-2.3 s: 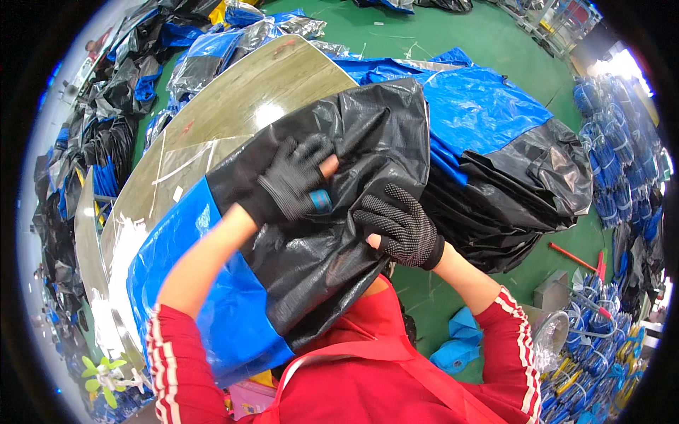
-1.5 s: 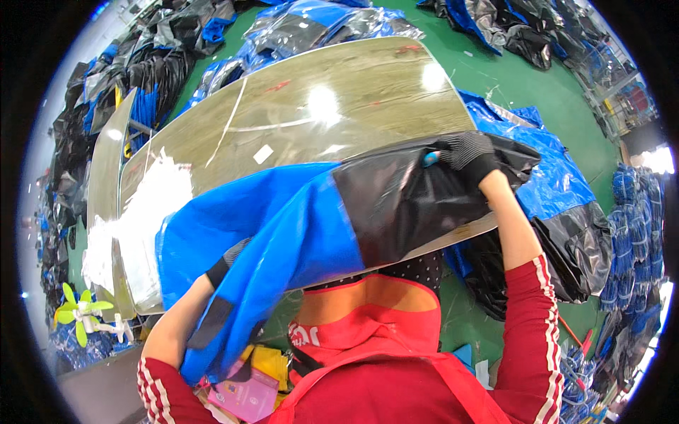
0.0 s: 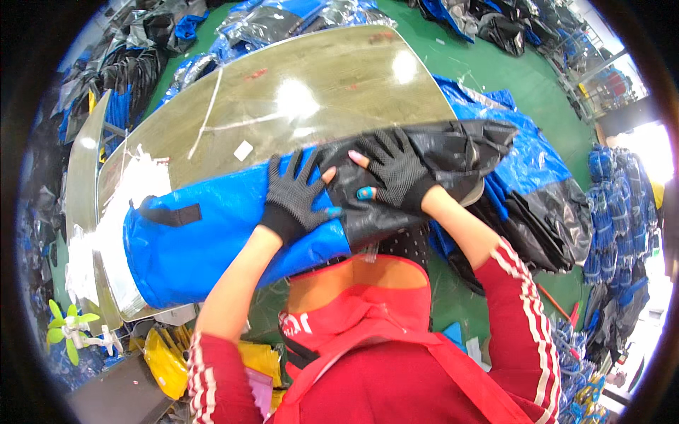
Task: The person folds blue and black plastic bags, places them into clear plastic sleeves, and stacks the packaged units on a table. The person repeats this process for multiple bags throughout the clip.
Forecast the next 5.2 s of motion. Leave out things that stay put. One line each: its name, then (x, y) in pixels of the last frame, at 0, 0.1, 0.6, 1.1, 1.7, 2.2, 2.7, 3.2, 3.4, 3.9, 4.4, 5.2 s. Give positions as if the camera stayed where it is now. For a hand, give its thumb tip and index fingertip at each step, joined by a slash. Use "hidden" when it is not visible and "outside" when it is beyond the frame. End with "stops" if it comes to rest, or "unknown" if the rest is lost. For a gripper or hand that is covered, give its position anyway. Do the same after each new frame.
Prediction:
blue and black plastic bag: (313, 207) (310, 204) (320, 204) (330, 199) (285, 215) (281, 216) (269, 218) (265, 219) (258, 214) (253, 222) (304, 194) (298, 195)
left hand: (326, 217)/(321, 171) (266, 224)/(249, 186) (364, 198)/(358, 155) (408, 200)/(391, 148) (386, 267)/(393, 244) (303, 226)/(297, 186) (176, 227)/(156, 211) (144, 232)/(154, 229) (143, 245)/(143, 233) (131, 246)/(144, 233) (364, 161)/(358, 136) (294, 130)/(292, 116)
right hand: (365, 193)/(354, 152) (361, 194)/(354, 153) (377, 172)/(371, 135) (483, 146)/(483, 139) (330, 222)/(315, 177) (358, 202)/(367, 163) (272, 207)/(277, 162) (233, 209)/(230, 180) (231, 210)/(230, 182) (257, 243)/(255, 220) (275, 265)/(262, 257) (341, 195)/(342, 152)

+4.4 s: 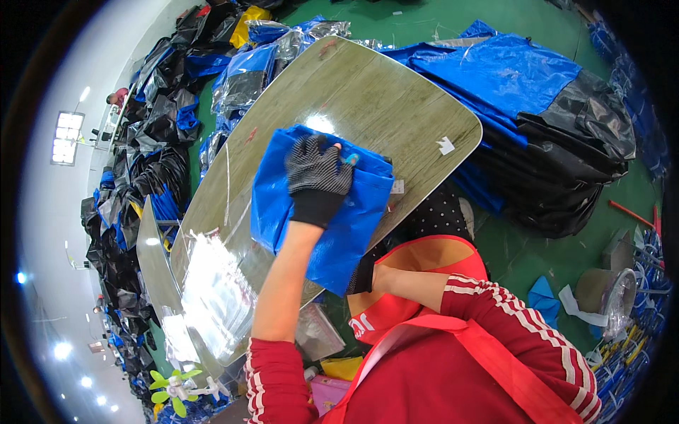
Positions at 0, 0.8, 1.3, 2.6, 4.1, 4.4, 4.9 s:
blue and black plastic bag: (324, 212) (320, 215) (387, 90) (389, 146) (451, 202) (451, 203) (447, 210)
clear plastic sleeve: (244, 196) (244, 196) (380, 268) (458, 238) (294, 232) (289, 232) (289, 235)
left hand: (351, 163)/(337, 146) (293, 166)/(290, 155) (325, 150)/(331, 147) (419, 238)/(405, 232) (359, 226)/(345, 219) (353, 226)/(346, 224) (353, 224)/(345, 223)
right hand: (328, 279)/(315, 276) (349, 200)/(330, 166) (426, 143)/(424, 129) (440, 170)/(437, 158) (507, 187)/(485, 161) (506, 183)/(488, 162) (506, 189)/(484, 165)

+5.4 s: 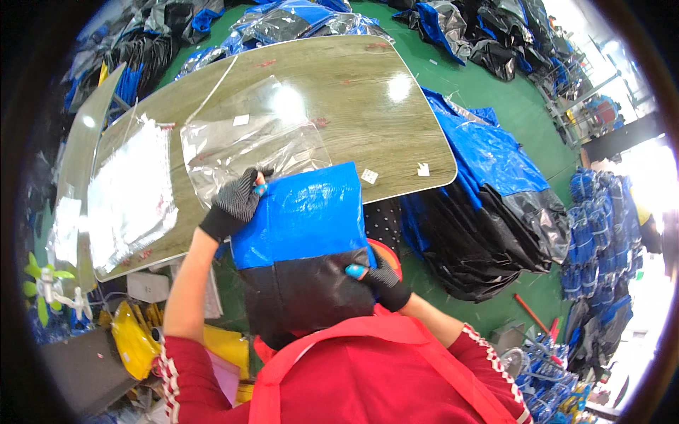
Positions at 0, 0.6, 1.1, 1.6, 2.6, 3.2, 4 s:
blue and black plastic bag: (306, 249) (282, 258) (280, 258) (310, 267) (314, 267) (317, 261) (307, 259)
clear plastic sleeve: (255, 143) (244, 144) (284, 136) (303, 154) (305, 161) (310, 179) (306, 209)
left hand: (265, 184)/(259, 184) (249, 213)/(243, 192) (220, 198)/(208, 185) (256, 230)/(254, 230) (239, 242)/(244, 237) (264, 255)/(265, 237) (263, 263)/(265, 249)
right hand: (349, 267)/(343, 246) (320, 169)/(322, 175) (338, 206)/(340, 212) (352, 239)/(356, 238) (366, 264)/(362, 243) (366, 248)/(356, 238) (354, 301)/(351, 285)

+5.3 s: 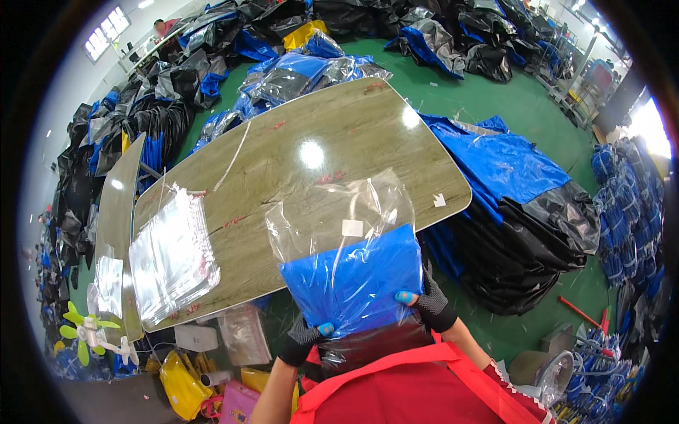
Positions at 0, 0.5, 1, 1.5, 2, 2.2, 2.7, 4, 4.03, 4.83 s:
blue and black plastic bag: (359, 297) (328, 227) (341, 234) (316, 165) (292, 152) (281, 138) (328, 264) (332, 276) stops
clear plastic sleeve: (345, 254) (302, 213) (334, 241) (321, 205) (299, 190) (284, 152) (318, 242) (329, 258) stops
thin adhesive backing strip: hidden hidden hidden hidden hidden hidden hidden (269, 202) (270, 202) (327, 185)
left hand: (325, 328)/(322, 302) (302, 285)/(310, 273) (306, 253)/(299, 192) (213, 188)/(213, 155) (179, 196)/(192, 178) (164, 153)/(176, 145) (156, 208)/(174, 192) (266, 211)/(273, 208) (268, 213)/(272, 210) (237, 226)/(253, 221)
right hand: (401, 317)/(403, 280) (427, 274)/(399, 210) (373, 259)/(373, 210) (418, 123)/(392, 118) (409, 93)/(382, 82) (394, 59)/(368, 58) (447, 111)/(425, 132) (290, 203)/(280, 196) (286, 208)/(277, 200) (365, 167)/(354, 172)

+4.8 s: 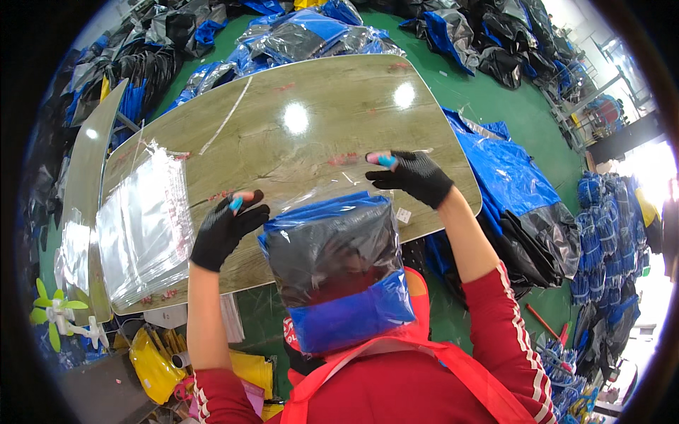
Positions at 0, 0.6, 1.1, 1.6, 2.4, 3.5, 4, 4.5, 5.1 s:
blue and black plastic bag: (337, 270) (345, 291) (339, 277) (312, 238) hidden hidden hidden hidden hidden
clear plastic sleeve: (335, 260) (341, 284) (336, 268) (311, 224) hidden hidden hidden hidden hidden
thin adhesive backing strip: (345, 170) (356, 187) (363, 192) (388, 250) hidden hidden hidden hidden hidden
left hand: (230, 205)/(248, 200) (331, 248)/(334, 222) (296, 292)/(293, 276) (230, 226)/(242, 213) (420, 268)/(425, 248) (429, 292)/(437, 286) (414, 280)/(425, 267) (398, 271)/(392, 266) (397, 268)/(393, 259)
right hand: (394, 159)/(377, 160) (379, 212)/(380, 195) (438, 225)/(431, 219) (419, 263)/(421, 260) (432, 254)/(442, 233) (456, 281)/(445, 241) (416, 263)/(424, 240) (403, 263)/(404, 242) (405, 265)/(411, 225)

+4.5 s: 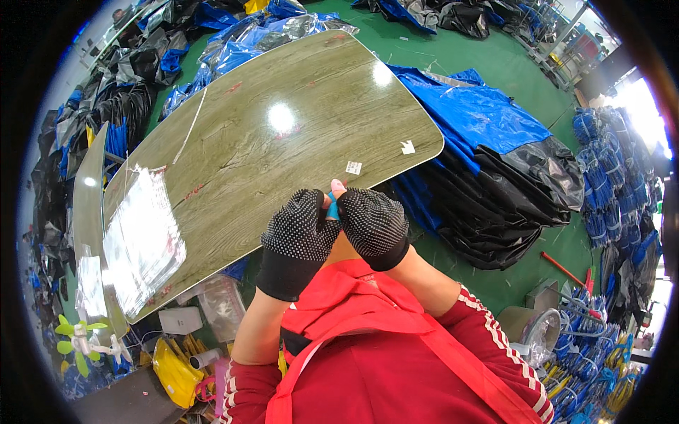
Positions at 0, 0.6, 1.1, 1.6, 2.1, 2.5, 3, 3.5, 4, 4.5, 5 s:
blue and black plastic bag: (496, 125) (496, 125) (496, 125) (496, 125) (496, 125) (496, 125) (511, 128) (482, 117) (351, 189) (307, 175) (289, 178)
left hand: (331, 214)/(324, 210) (331, 212)/(326, 203) (328, 207)/(320, 196) (321, 203)/(318, 183) (333, 207)/(329, 198) (334, 208)/(338, 205) (310, 225)/(323, 234) (284, 160)/(312, 166) (166, 168)/(173, 149) (152, 203)/(144, 201) (181, 192)/(166, 171)
right hand: (343, 207)/(334, 184) (344, 208)/(325, 162) (347, 221)/(319, 180) (327, 252)/(328, 175) (347, 277)/(336, 184) (339, 213)/(339, 186) (464, 130)/(476, 123) (485, 233)/(482, 221) (444, 182)/(446, 168) (435, 126)/(439, 120) (435, 81)/(442, 88)

